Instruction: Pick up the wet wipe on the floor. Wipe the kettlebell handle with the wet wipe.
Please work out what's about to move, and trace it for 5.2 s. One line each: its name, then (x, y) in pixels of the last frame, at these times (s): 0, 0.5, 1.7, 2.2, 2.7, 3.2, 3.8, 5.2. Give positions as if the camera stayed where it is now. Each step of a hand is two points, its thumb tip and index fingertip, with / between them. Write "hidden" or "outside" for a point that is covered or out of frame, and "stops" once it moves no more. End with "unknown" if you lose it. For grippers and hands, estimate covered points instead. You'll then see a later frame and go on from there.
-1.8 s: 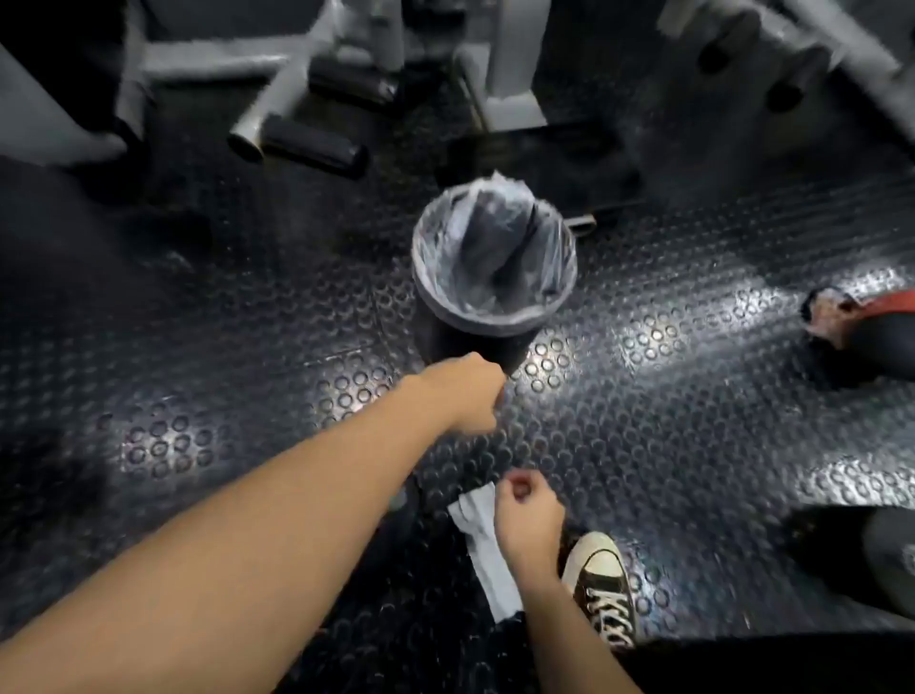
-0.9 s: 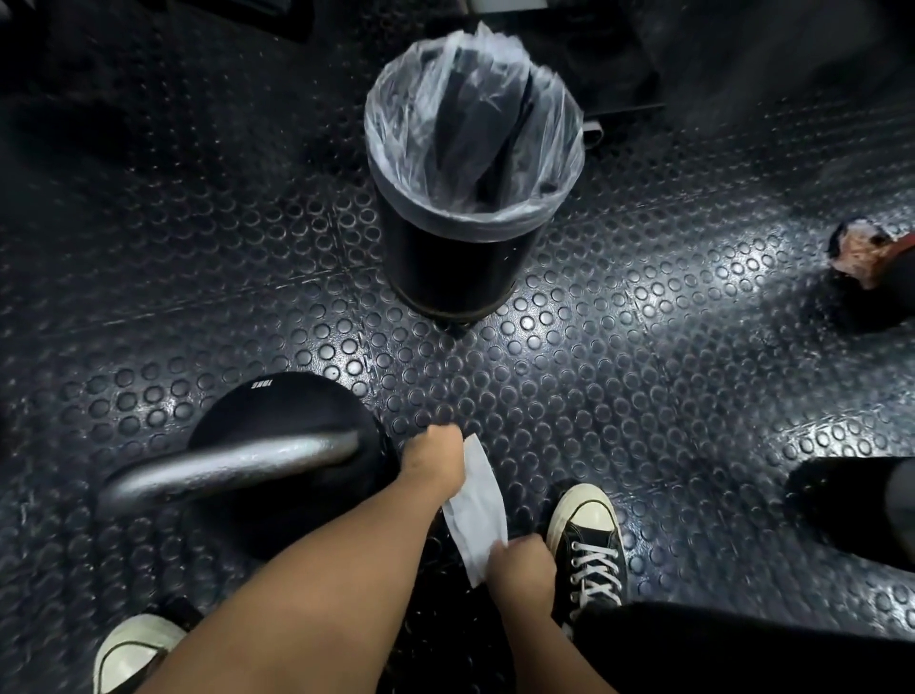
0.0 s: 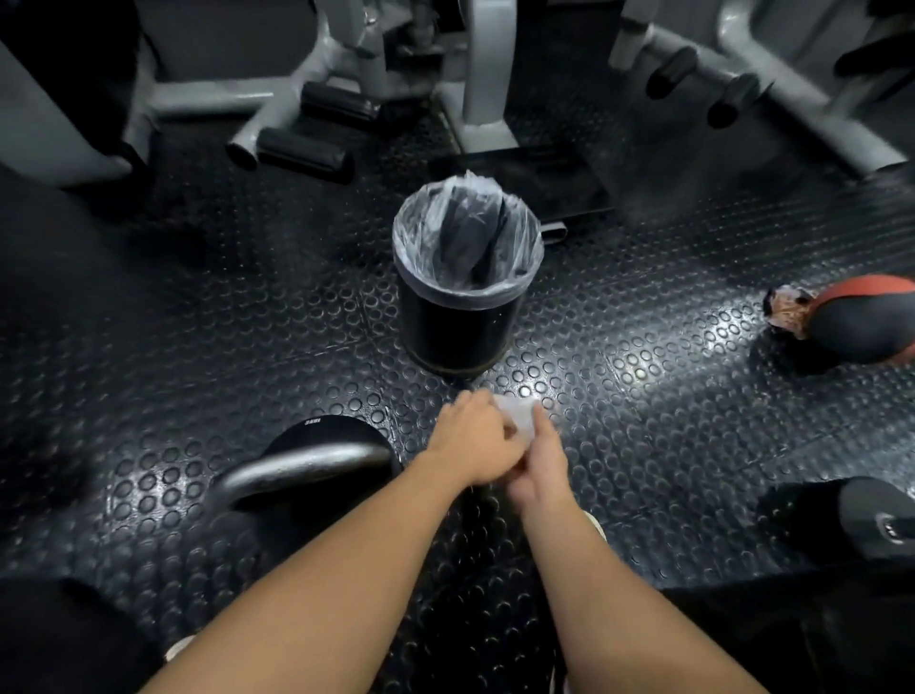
white wet wipe: (516, 418) (465, 403) (226, 424) (361, 438) (388, 480) (392, 463) (383, 480) (377, 468)
left hand: (519, 432)/(511, 432) (445, 389)/(440, 358) (189, 343)/(202, 331) (186, 441)/(207, 449) (208, 494)/(260, 480) (197, 502)/(227, 489) (204, 501)/(245, 482) (204, 497)/(245, 483)
right hand: (527, 400)/(498, 415) (481, 396)/(493, 394) (356, 344)/(348, 293) (395, 414)/(369, 407) (405, 465)/(394, 445) (404, 460)/(377, 438) (393, 469)/(390, 437) (388, 493)/(402, 447)

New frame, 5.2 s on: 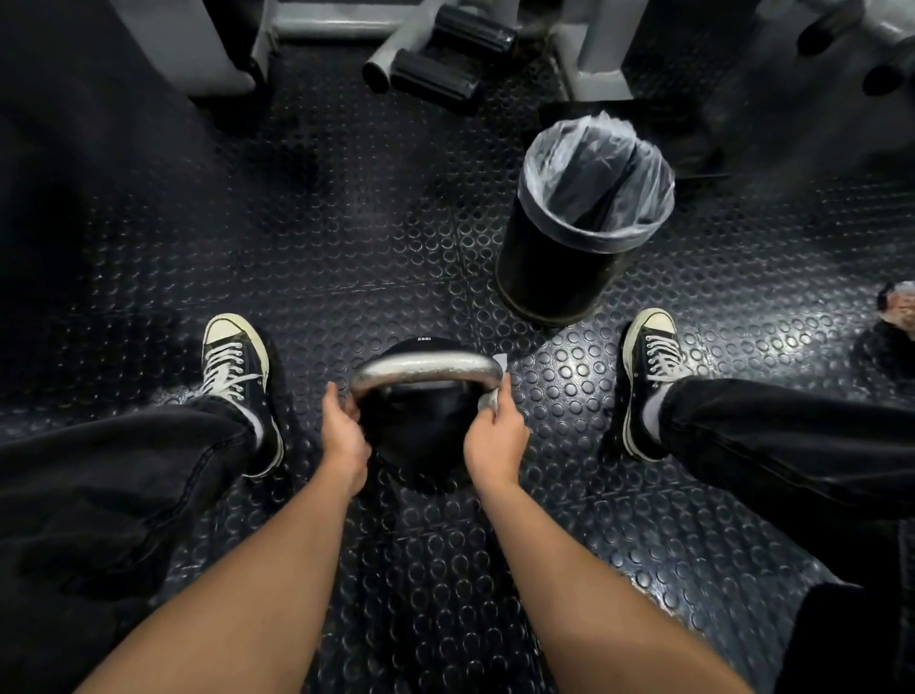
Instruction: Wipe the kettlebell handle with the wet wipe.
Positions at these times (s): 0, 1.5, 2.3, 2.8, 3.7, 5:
white wet wipe: (495, 384) (484, 397) (491, 391) (465, 388) (470, 387) (475, 386)
left hand: (334, 386)/(361, 384) (338, 384)/(371, 385) (340, 386)/(377, 383) stops
right hand: (494, 411)/(509, 373) (468, 428)/(493, 395) (479, 424)/(499, 388) (464, 419)/(457, 386) (487, 424)/(481, 401) (488, 423)/(483, 395)

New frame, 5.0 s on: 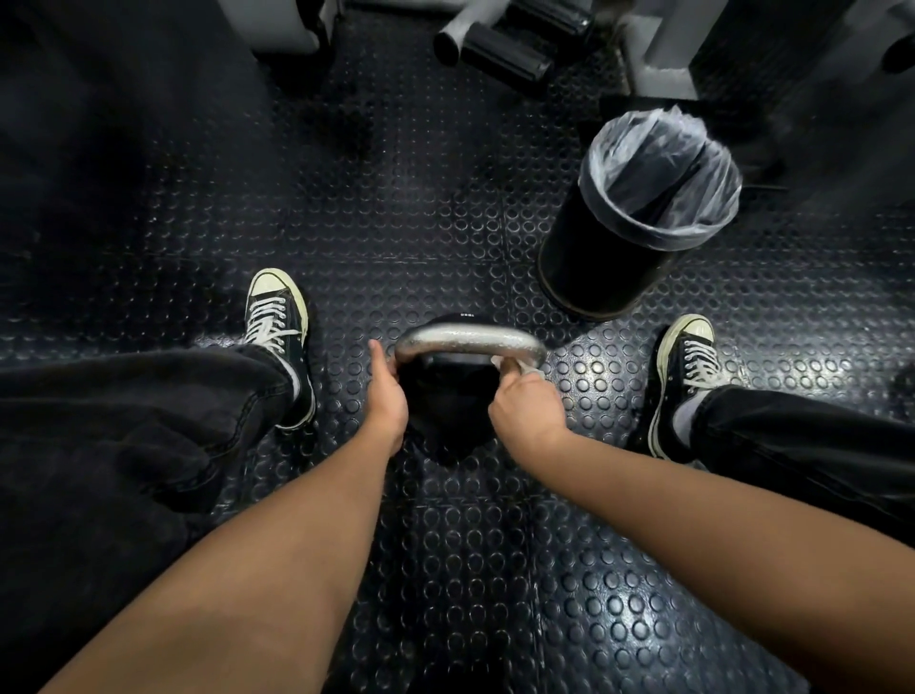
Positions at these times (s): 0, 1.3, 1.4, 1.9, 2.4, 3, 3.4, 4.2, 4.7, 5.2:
white wet wipe: (515, 366) (544, 392) (575, 396) (557, 327) (557, 356) (551, 349) (556, 359) (551, 365) (552, 355) (555, 369)
right hand: (524, 404)/(521, 377) (569, 421)/(535, 383) (603, 413)/(569, 373) (585, 317)/(550, 316) (559, 341)/(536, 344) (558, 337)/(529, 337) (561, 349)/(537, 344) (560, 355)/(532, 346) (559, 347)/(532, 335) (566, 362)/(543, 350)

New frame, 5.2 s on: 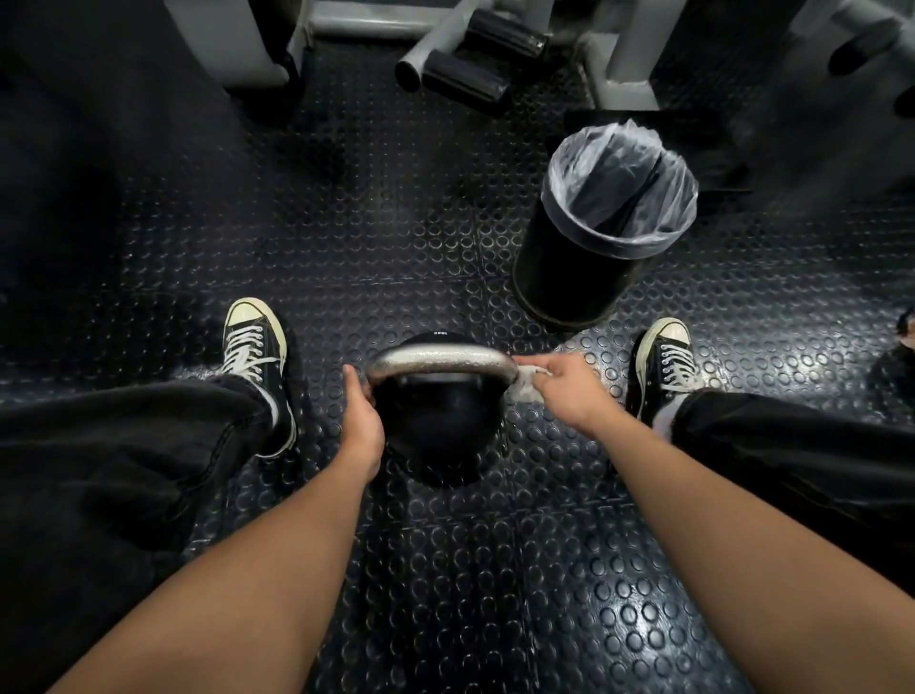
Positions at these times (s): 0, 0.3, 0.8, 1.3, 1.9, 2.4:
white wet wipe: (528, 382) (521, 380) (516, 393) (514, 384) (513, 388) (510, 393)
right hand: (537, 375)/(514, 364) (531, 379)/(513, 349) (523, 405)/(557, 359) (515, 395)/(555, 351) (515, 399)/(555, 357) (514, 413)/(556, 367)

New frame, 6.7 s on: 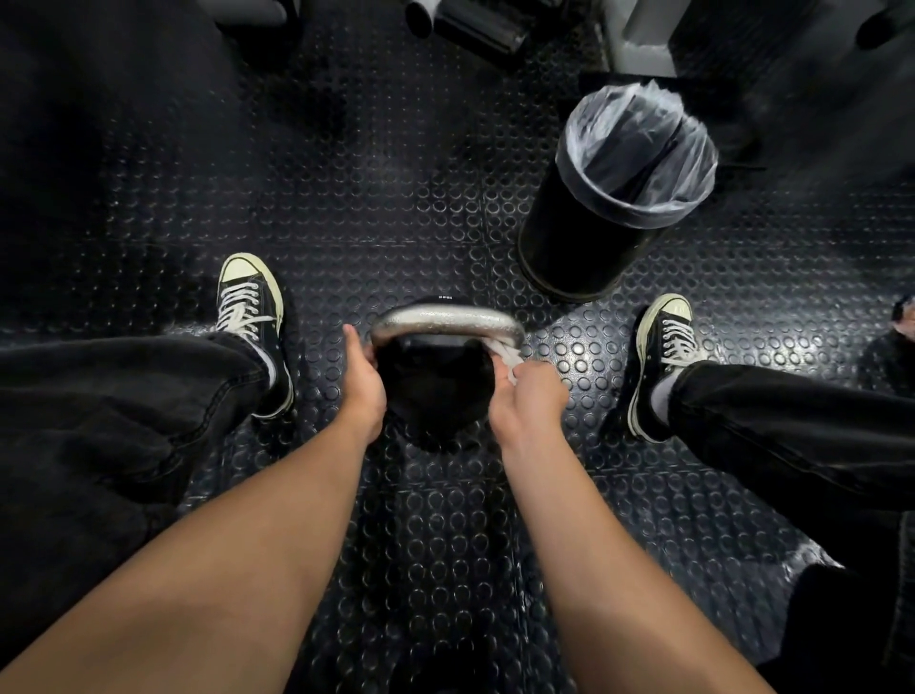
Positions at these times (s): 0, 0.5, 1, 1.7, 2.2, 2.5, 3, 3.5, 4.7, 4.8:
white wet wipe: hidden (502, 351) (503, 353) (500, 350) (506, 355) (504, 353) (571, 319) (521, 312) (535, 325) (534, 328)

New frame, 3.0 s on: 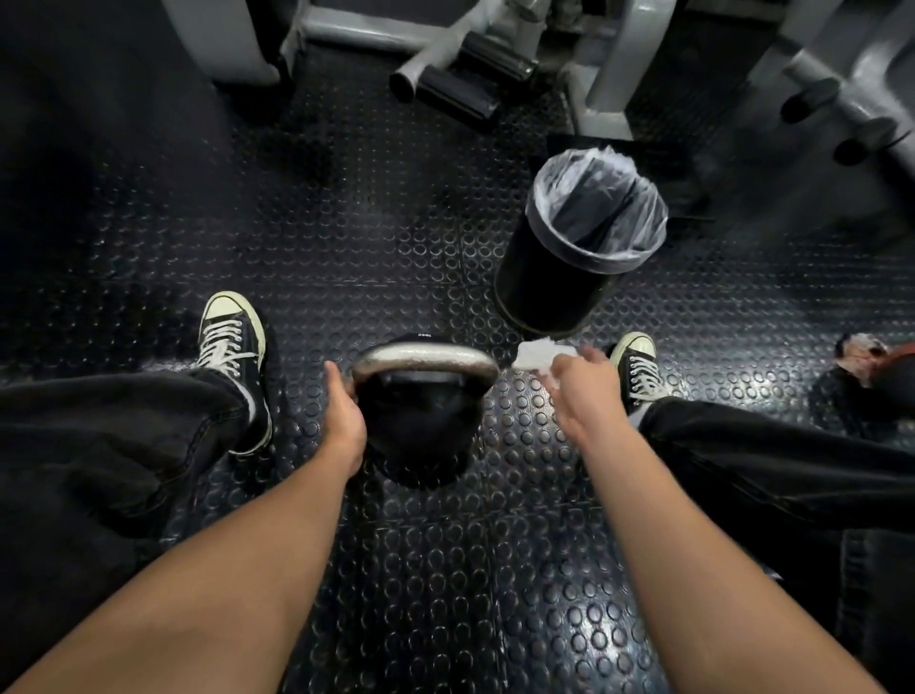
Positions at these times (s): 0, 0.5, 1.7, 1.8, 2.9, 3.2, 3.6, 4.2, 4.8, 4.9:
white wet wipe: (542, 356) (495, 349) (509, 362) (508, 364) (499, 374) (496, 380) (494, 366) (490, 384) (489, 389) (491, 375)
right hand: (554, 371)/(578, 350) (503, 349)/(480, 356) (516, 354)/(503, 307) (515, 356)/(511, 303) (496, 385)/(542, 323) (498, 395)/(541, 335) (493, 388)/(539, 327) (489, 404)/(537, 350) (488, 405)/(535, 353) (489, 395)/(537, 345)

